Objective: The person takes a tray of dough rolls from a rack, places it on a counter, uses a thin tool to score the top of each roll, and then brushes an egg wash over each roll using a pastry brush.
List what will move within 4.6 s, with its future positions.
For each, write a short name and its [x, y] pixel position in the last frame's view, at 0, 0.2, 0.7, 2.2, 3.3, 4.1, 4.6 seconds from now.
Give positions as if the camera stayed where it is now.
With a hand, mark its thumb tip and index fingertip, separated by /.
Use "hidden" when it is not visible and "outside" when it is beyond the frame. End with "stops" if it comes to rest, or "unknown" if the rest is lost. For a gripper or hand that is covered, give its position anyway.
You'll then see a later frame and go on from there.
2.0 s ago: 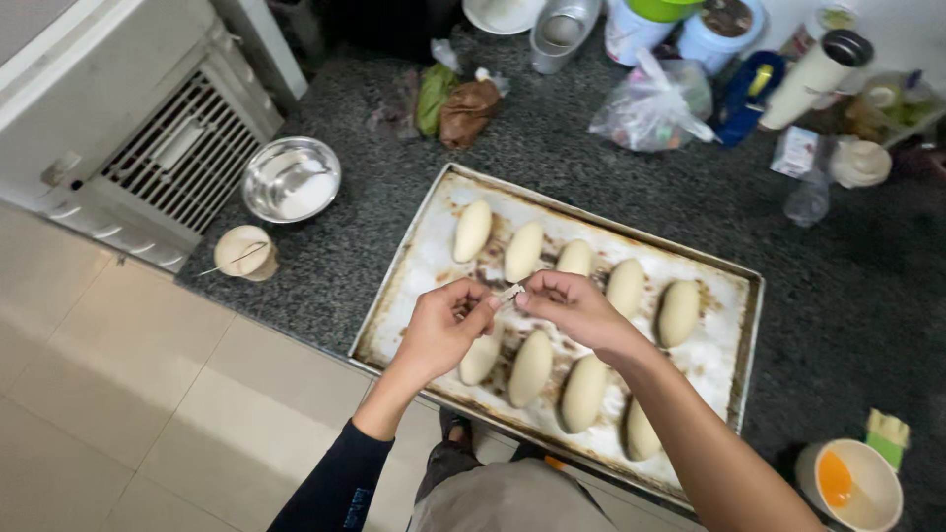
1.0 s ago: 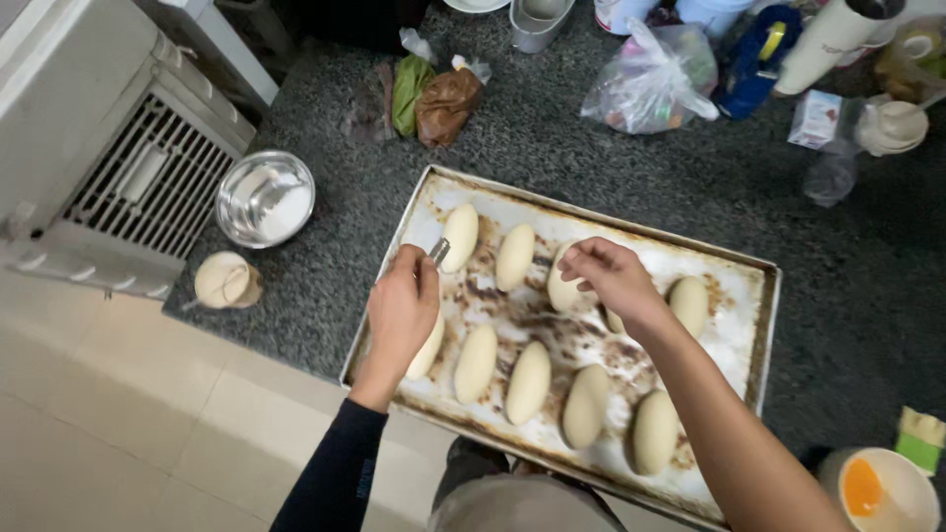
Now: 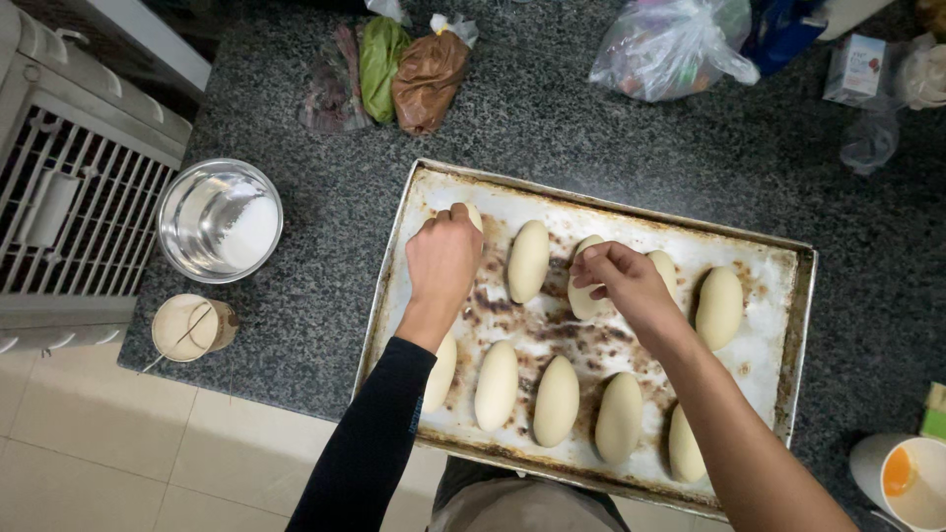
left hand: [467, 226]/[458, 224] [466, 238]/[458, 239] [492, 264]/[482, 261] [548, 240]/[539, 239] [582, 240]/[572, 240] [589, 304]/[575, 306] [651, 249]/[637, 244]
right hand: [591, 251]/[578, 264] [588, 253]/[575, 264] [585, 254]/[574, 265] [628, 273]/[613, 283] [678, 277]/[688, 243] [678, 281]/[687, 245] [672, 277]/[678, 242]

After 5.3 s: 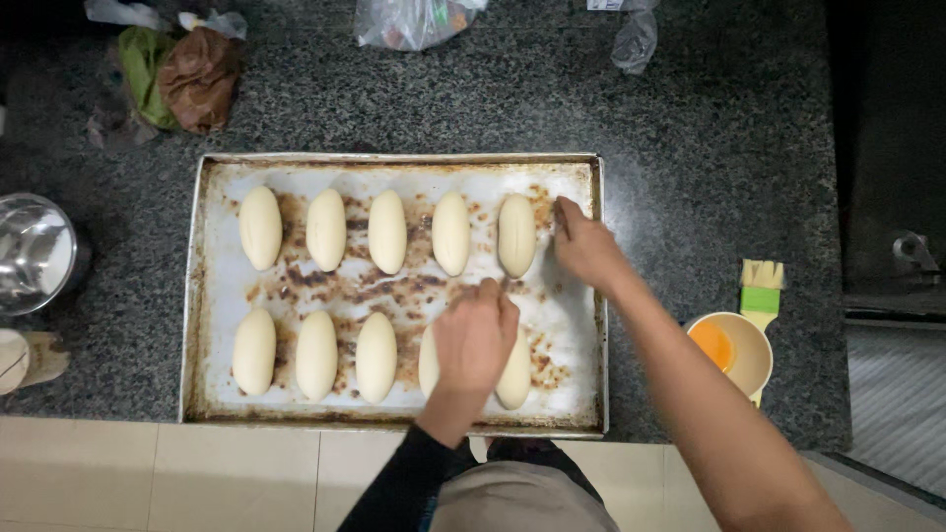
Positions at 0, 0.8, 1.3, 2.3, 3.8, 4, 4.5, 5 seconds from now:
small metal razor blade: hidden [266, 386] [277, 397] [298, 419] [365, 399] [371, 402] [385, 411] [399, 419]
left hand: [504, 297]/[496, 299] [264, 400]/[259, 405] [295, 357]/[288, 365] [297, 435]/[290, 442] [365, 415]/[357, 414] [389, 382]/[380, 379] [404, 380]/[392, 378] [399, 433]/[390, 436]
right hand: [560, 227]/[561, 198] [390, 311]/[392, 295] [410, 333]/[413, 317] [416, 331]/[410, 313] [453, 343]/[446, 319] [461, 349]/[449, 319] [457, 344]/[451, 314] [494, 339]/[485, 322]

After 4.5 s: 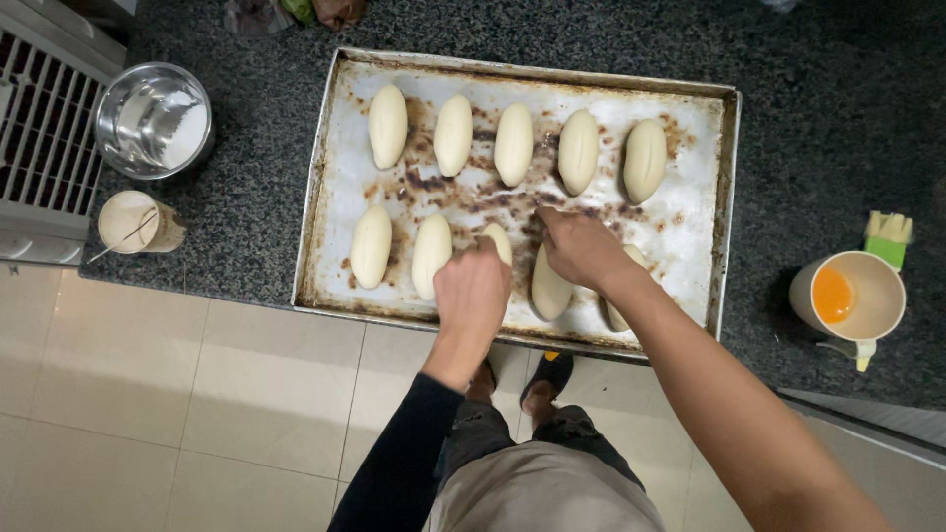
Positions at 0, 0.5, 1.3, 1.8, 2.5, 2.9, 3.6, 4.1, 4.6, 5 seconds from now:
small metal razor blade: [489, 279] [506, 288] [541, 290] [564, 292] hidden hidden [230, 355] [132, 311] [88, 328] [99, 343]
left hand: [500, 262]/[488, 260] [502, 297]/[493, 300] [525, 283]/[512, 277] [549, 301]/[534, 303] [586, 249]/[575, 248] [574, 332]/[560, 338] [246, 352]/[250, 354] [158, 314]/[170, 311] [150, 314]/[174, 330] [424, 214]/[417, 174]
right hand: [549, 236]/[542, 211] [590, 228]/[580, 215] [586, 240]/[578, 218] [633, 247]/[624, 221] [633, 250]/[623, 221] [618, 242]/[616, 213] [398, 219]/[389, 201] [254, 240]/[259, 227] [269, 240]/[283, 239] [611, 190]/[609, 191]

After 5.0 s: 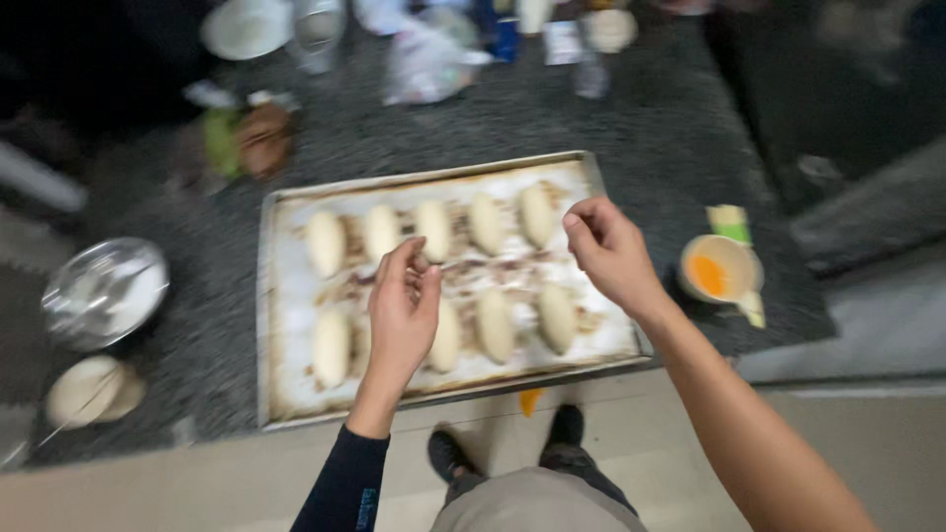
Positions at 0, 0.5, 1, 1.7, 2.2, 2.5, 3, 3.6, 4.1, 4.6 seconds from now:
cream mug of egg wash: [721, 270] [701, 242] [726, 200] [755, 176] [738, 159] [727, 166] [721, 167] [726, 166] [725, 160] [728, 153]
yellow and green pastry brush: [732, 233] [732, 233] [732, 233] [655, 165] [619, 172] [635, 187] [639, 195] [609, 191] [659, 169] [646, 186]
left hand: [435, 269]/[422, 240] [687, 211]/[680, 200] [657, 198]/[665, 187] [647, 179]/[644, 169] [615, 177]/[610, 186] [627, 190]/[621, 194] [638, 209]/[634, 210] [602, 189]/[594, 193] [666, 177]/[658, 181] [626, 200]/[629, 197]
right hand: [571, 222]/[569, 225] [717, 263]/[718, 274] [748, 223]/[731, 248] [771, 201]/[751, 222] [758, 182]/[737, 204] [746, 184]/[727, 208] [739, 188]/[720, 211] [743, 186]/[724, 209] [742, 183]/[722, 206] [743, 175]/[725, 199]

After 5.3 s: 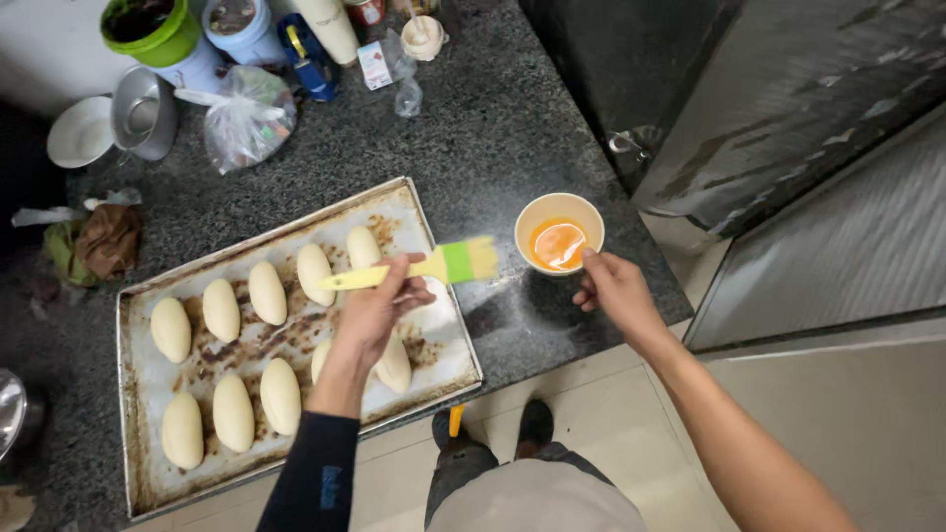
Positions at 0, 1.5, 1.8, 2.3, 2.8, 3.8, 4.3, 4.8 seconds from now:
cream mug of egg wash: [559, 233] [364, 281] [347, 276] [336, 281] [326, 287] [309, 302] [308, 293] [316, 290]
yellow and green pastry brush: [421, 269] [274, 259] [262, 284] [235, 277] [290, 306] [183, 291] [226, 312] [183, 284]
left hand: [401, 260]/[420, 262] [298, 259]/[284, 266] [274, 273]/[264, 271] [261, 269]/[256, 268] [300, 316]/[299, 300] [189, 279]/[207, 278] [230, 305]/[222, 294] [195, 273]/[191, 290]
right hand: [590, 249]/[583, 277] [395, 300]/[399, 309] [375, 303]/[372, 300] [363, 307]/[370, 310] [357, 313]/[361, 320] [370, 311]/[360, 325] [352, 310]/[355, 328] [363, 308]/[358, 318]

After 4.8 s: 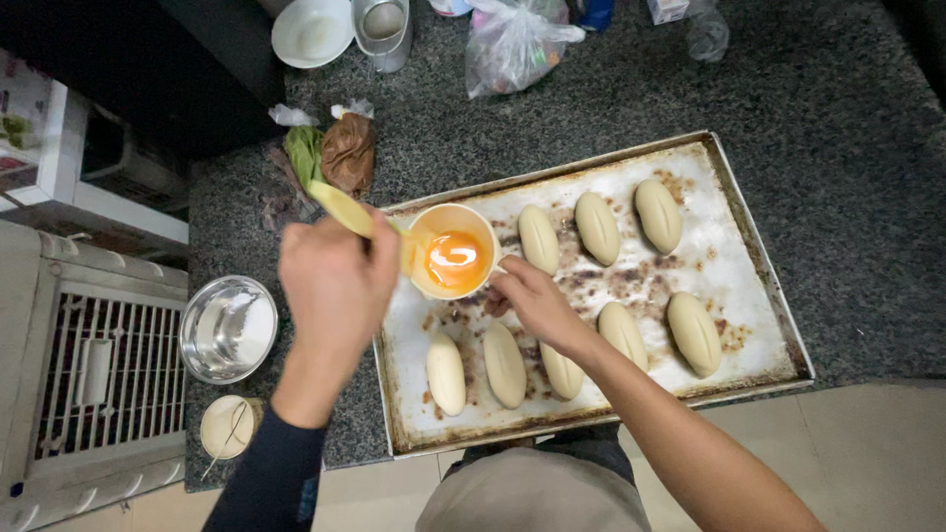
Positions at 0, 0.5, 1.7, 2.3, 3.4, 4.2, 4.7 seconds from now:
cream mug of egg wash: [451, 251] [555, 214] [546, 222] [546, 223] [547, 239] [544, 245] [591, 233]
yellow and green pastry brush: [370, 226] [458, 234] [393, 250] [423, 234] [497, 196] [542, 234] [476, 200]
left hand: [384, 217]/[373, 234] [440, 232]/[442, 231] [407, 252]/[413, 242] [424, 244]/[421, 243] [521, 195]/[520, 195] [545, 246]/[534, 225] [492, 207]/[468, 213]
right hand: [496, 275]/[486, 284] [590, 250]/[580, 267] [582, 254]/[572, 273] [581, 257]/[572, 279] [580, 270]/[566, 273] [577, 275]/[567, 275] [624, 265]/[611, 275]

